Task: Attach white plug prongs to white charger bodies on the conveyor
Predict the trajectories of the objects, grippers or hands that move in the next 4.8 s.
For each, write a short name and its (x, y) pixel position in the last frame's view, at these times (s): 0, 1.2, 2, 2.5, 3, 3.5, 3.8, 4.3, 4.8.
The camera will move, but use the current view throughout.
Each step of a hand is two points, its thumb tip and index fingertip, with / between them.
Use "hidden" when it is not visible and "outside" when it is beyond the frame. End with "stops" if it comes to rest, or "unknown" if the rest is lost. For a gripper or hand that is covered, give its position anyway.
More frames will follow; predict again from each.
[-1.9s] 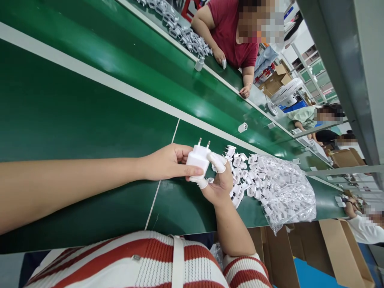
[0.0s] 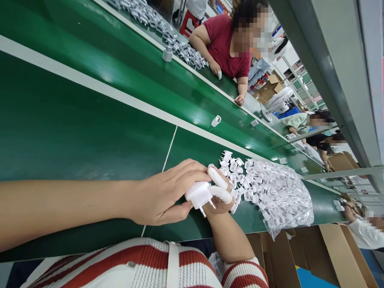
white charger with prongs: (199, 194) hidden hidden (88, 52) stops
white charger body: (216, 121) (216, 121) (195, 146) (182, 161) (186, 168) (180, 171) stops
white plug prong cap: hidden hidden (204, 164) (214, 159) (199, 165) (186, 169) stops
right hand: (192, 186)/(199, 183) (206, 170)/(207, 160) (201, 170)/(202, 159) (214, 162)/(215, 152) (201, 167)/(202, 164) (192, 172)/(185, 164) (190, 170)/(186, 171) (192, 170)/(187, 168) (194, 170)/(192, 175)

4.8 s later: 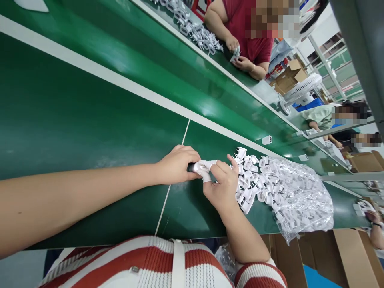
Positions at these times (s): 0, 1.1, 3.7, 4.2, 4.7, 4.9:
white charger body: (193, 167) (198, 128) hidden hidden hidden (66, 39)
white plug prong cap: (199, 167) (200, 125) hidden hidden hidden (54, 22)
white charger body: (267, 140) (267, 140) hidden hidden (203, 184) (194, 174)
white plug prong cap: hidden hidden (213, 161) (210, 165) (207, 167) (201, 171)
left hand: (201, 175)/(200, 169) (204, 137)/(199, 129) unknown
right hand: (208, 170)/(206, 175) (230, 167)/(236, 156) (210, 167)/(212, 165) (203, 173)/(208, 167) (204, 172)/(204, 164) (203, 177)/(204, 164)

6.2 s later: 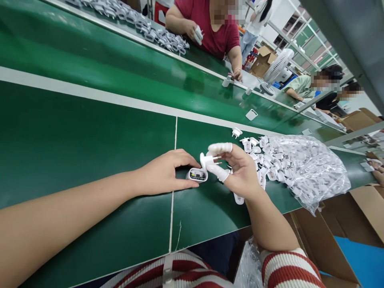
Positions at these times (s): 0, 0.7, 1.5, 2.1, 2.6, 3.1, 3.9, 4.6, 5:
white charger body: (197, 174) (191, 172) (188, 173) (191, 175) (194, 139) (155, 78) (22, 35) stops
white plug prong cap: (206, 162) (191, 168) (189, 170) (190, 172) (197, 131) (154, 71) (3, 13) stops
white charger body: (251, 114) (251, 114) (251, 114) (251, 114) (251, 114) (251, 114) (189, 119) (194, 158) (204, 157)
white plug prong cap: hidden hidden hidden hidden hidden (249, 157) (328, 167) (215, 164) (192, 163)
left hand: (200, 185)/(202, 171) (200, 179)/(197, 173) (198, 179)/(194, 173) (203, 185)/(203, 165) (192, 142)/(190, 136) (157, 84)/(144, 73) (207, 130)/(202, 124) (204, 174)/(205, 161) (205, 175)/(192, 166)
right hand: (206, 167)/(209, 150) (200, 169)/(194, 160) (199, 170)/(198, 170) (208, 167)/(206, 172) (238, 191)/(219, 173) (230, 167)/(213, 156) (226, 149)/(222, 136) (213, 156)/(207, 146) (213, 160)/(206, 151)

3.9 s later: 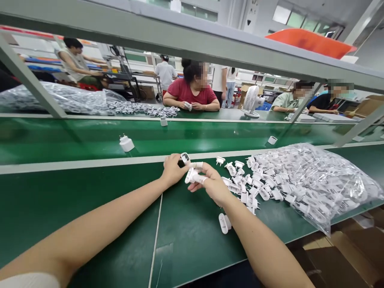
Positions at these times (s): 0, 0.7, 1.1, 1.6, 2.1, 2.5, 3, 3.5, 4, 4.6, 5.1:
white charger body: (185, 158) (153, 201) (154, 201) (155, 202) (153, 203) (153, 202) (165, 197) (146, 145) (138, 146) (91, 140) (91, 140)
white plug prong cap: (191, 176) (140, 192) (152, 196) (147, 199) (150, 200) (149, 199) (168, 191) (144, 142) (133, 142) (101, 138) (101, 138)
left hand: (189, 166)/(185, 162) (181, 206)/(182, 194) (185, 207)/(174, 201) (180, 205)/(179, 202) (179, 205)/(179, 201) (179, 206)/(180, 201) (182, 198)/(182, 193) (151, 148)/(145, 148) (136, 147)/(117, 143) (143, 144)/(142, 140) (161, 157)/(160, 156)
right hand: (190, 178)/(188, 168) (177, 187)/(173, 180) (188, 191)/(181, 184) (176, 195)/(168, 189) (177, 196)/(172, 200) (174, 198)/(170, 198) (210, 184)/(207, 173) (203, 179)/(198, 173) (205, 184)/(195, 176) (210, 186)/(200, 176) (213, 189)/(202, 182)

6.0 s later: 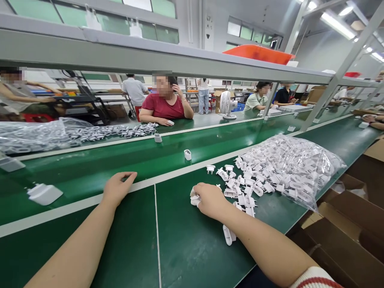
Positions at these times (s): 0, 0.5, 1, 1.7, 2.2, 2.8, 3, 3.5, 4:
white charger body: (187, 154) (187, 154) (182, 169) (126, 237) (119, 238) (120, 240) (120, 240) (119, 242) (124, 241)
white plug prong cap: (195, 198) (195, 198) (191, 184) (167, 207) (153, 222) (153, 223) (160, 219) (150, 226) (149, 227)
left hand: (138, 173)/(137, 175) (186, 158)/(174, 157) (185, 169)/(183, 167) (178, 225)/(178, 213) (177, 224)/(177, 218) stops
right hand: (204, 201)/(193, 198) (204, 205)/(194, 198) (192, 186)/(189, 182) (172, 205)/(177, 200) (170, 217)/(162, 216) (170, 213)/(166, 211) (171, 211)/(172, 204) (168, 218)/(161, 217) (168, 217)/(161, 216)

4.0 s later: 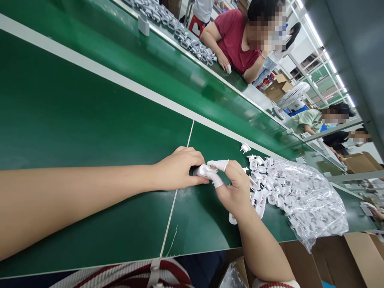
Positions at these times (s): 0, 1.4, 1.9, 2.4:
white charger body: (199, 172) hidden hidden (178, 89)
white plug prong cap: (204, 170) hidden hidden (178, 78)
right hand: (211, 170)/(208, 166) (216, 168)/(220, 153) (211, 167)/(213, 159) (206, 191)/(199, 189)

